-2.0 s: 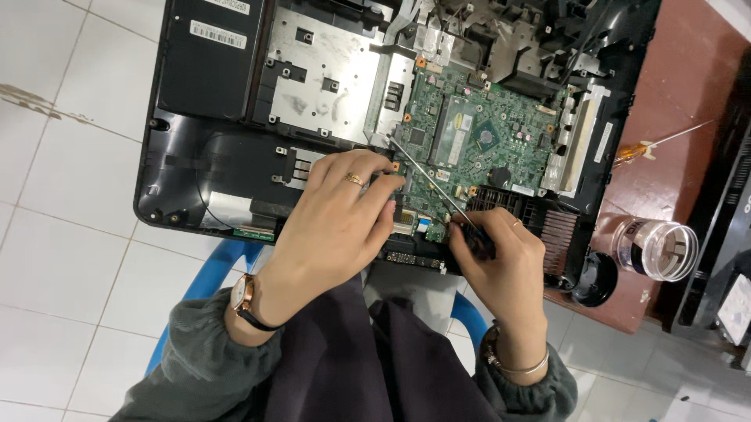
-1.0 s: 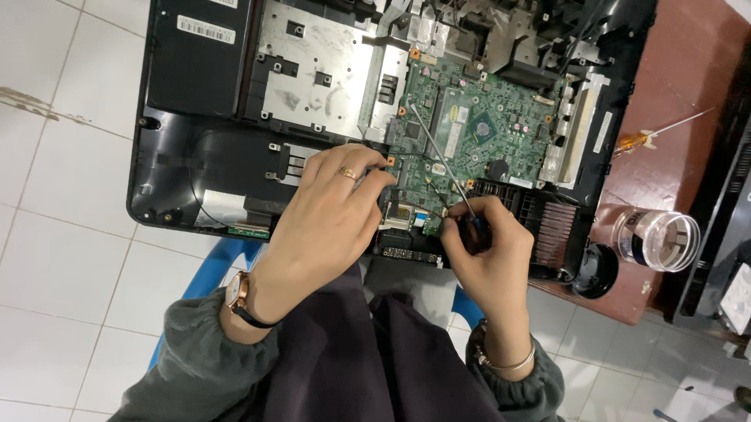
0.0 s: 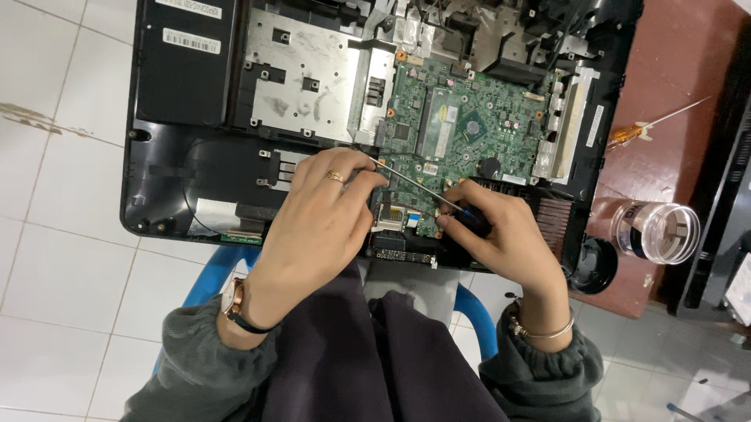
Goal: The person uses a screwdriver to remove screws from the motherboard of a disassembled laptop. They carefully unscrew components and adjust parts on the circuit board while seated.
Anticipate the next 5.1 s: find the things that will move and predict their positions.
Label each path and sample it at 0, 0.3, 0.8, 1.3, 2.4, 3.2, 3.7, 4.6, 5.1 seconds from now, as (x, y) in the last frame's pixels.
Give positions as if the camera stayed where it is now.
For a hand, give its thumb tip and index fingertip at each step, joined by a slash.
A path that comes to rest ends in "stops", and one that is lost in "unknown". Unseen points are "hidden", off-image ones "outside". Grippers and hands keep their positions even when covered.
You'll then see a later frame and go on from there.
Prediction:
black and blue handled screwdriver: (428, 191) (427, 193) (429, 185) (431, 185) (462, 193) (460, 184) (459, 186) (455, 177) (449, 194)
right hand: (443, 218)/(448, 213) (443, 217)/(445, 207) (451, 219)/(448, 212) (452, 219)/(449, 207) (473, 220)/(465, 201) (458, 215)/(459, 219) (451, 215)/(454, 223) (441, 221)/(456, 228) (452, 224)/(459, 220)

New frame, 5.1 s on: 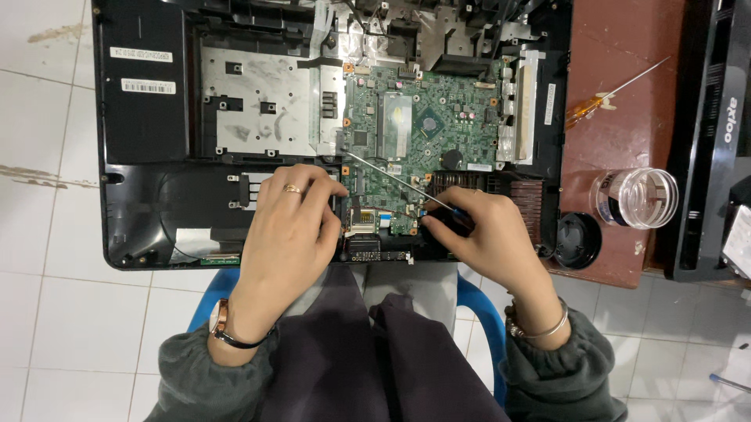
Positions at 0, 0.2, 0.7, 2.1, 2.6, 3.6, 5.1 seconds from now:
black and blue handled screwdriver: (418, 191) (416, 191) (396, 220) (444, 208) (413, 203) (413, 199) (411, 208)
right hand: (425, 219)/(431, 214) (427, 216)/(435, 213) (420, 232)/(418, 226) (454, 237)/(444, 228) (429, 237)/(431, 229) (423, 235)/(426, 232) (427, 235)/(420, 227)

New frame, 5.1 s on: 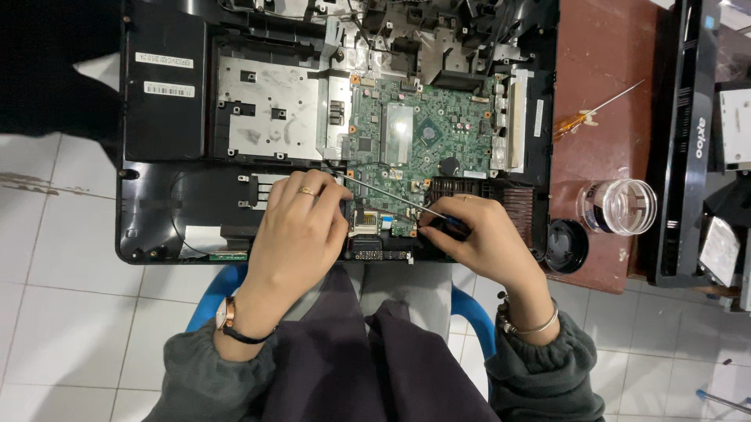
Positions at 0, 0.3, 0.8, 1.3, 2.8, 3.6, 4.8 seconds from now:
black and blue handled screwdriver: (412, 204) (406, 206) (405, 209) (402, 206) (421, 201) (428, 197) (481, 285)
left hand: (329, 207)/(344, 202) (329, 207)/(344, 200) (333, 206)/(346, 201) (332, 206)/(345, 202) (329, 202)/(344, 199) (328, 199)/(344, 200) (421, 258)/(400, 236)
right hand: (427, 229)/(421, 222) (426, 229)/(422, 222) (427, 228)/(426, 224) (423, 231)/(425, 222) (425, 236)/(426, 232) (428, 235)/(426, 235) (505, 309)/(504, 297)

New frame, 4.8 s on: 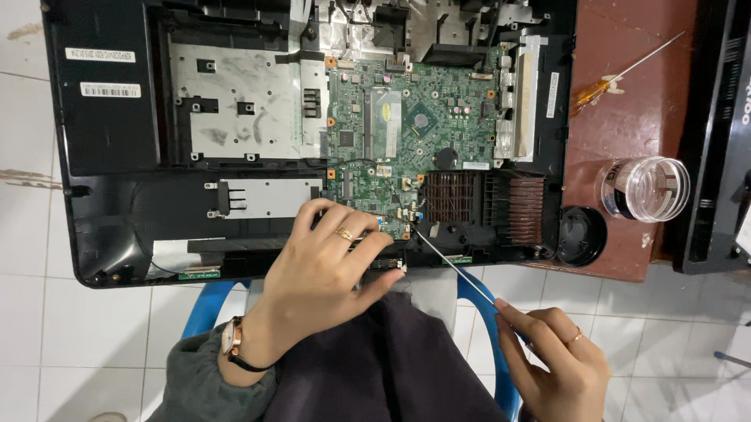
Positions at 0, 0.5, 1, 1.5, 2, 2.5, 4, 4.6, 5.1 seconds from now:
black and blue handled screwdriver: (478, 290) (478, 292) (464, 308) (428, 323) (388, 315) (398, 311) (420, 311) (405, 310) (409, 310)
left hand: (405, 269)/(383, 242) (394, 269)/(382, 251) (393, 267)/(376, 249) (395, 274)/(374, 252) (391, 273)/(368, 253) stops
right hand: (504, 316)/(502, 304) (502, 315)/(500, 308) (488, 326)/(482, 328) (438, 351)/(432, 341) (374, 348)/(385, 320) (383, 361)/(394, 319) (425, 358)/(421, 322) (411, 357)/(406, 321) (415, 356)/(411, 320)

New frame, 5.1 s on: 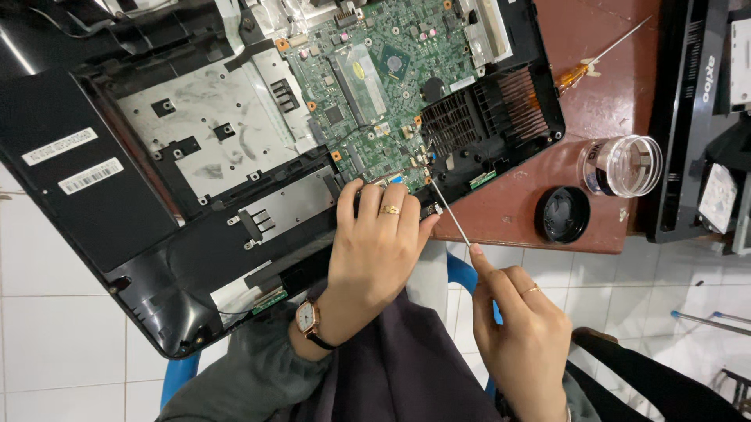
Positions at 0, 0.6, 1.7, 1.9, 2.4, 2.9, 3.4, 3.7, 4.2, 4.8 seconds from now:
black and blue handled screwdriver: (467, 241) (470, 238) (443, 245) (447, 248) (528, 189) (420, 162) (419, 166) (402, 160) (412, 159) (439, 182)
left hand: (436, 217)/(408, 211) (433, 221)/(412, 214) (432, 216)/(400, 210) (434, 219)/(404, 214) (424, 224)/(394, 220) (420, 218)/(396, 215) stops
right hand: (490, 276)/(474, 248) (494, 276)/(478, 250) (448, 288)/(444, 258) (450, 288)/(446, 258) (546, 202)/(537, 193) (438, 178)/(429, 166) (427, 175)/(425, 170) (430, 180)/(422, 169) (428, 182)/(422, 168) (455, 179)/(453, 171)

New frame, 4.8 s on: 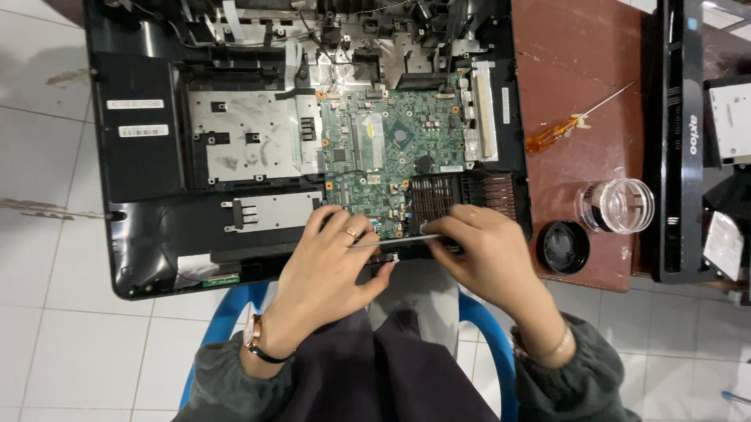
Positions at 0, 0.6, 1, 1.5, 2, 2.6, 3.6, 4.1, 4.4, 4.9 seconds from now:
black and blue handled screwdriver: (414, 239) (398, 217) (399, 222) (399, 219) (393, 217) (396, 221) (396, 215) (390, 218) (443, 217) (527, 267)
left hand: (386, 267)/(369, 256) (388, 268)/(371, 256) (389, 265)/(374, 253) (389, 265)/(375, 254) (392, 265)/(375, 256) (392, 266)/(374, 255) (364, 257)/(351, 263) (370, 247)/(343, 268) (351, 254)/(341, 262) (380, 252)/(367, 223)
right hand: (429, 242)/(429, 233) (413, 233)/(420, 230) (411, 237)/(418, 238) (416, 234)/(416, 230) (412, 233)/(420, 239) (415, 237)/(418, 233) (409, 228)/(412, 225) (410, 230)/(415, 225) (439, 221)/(450, 221) (505, 261)/(511, 269)

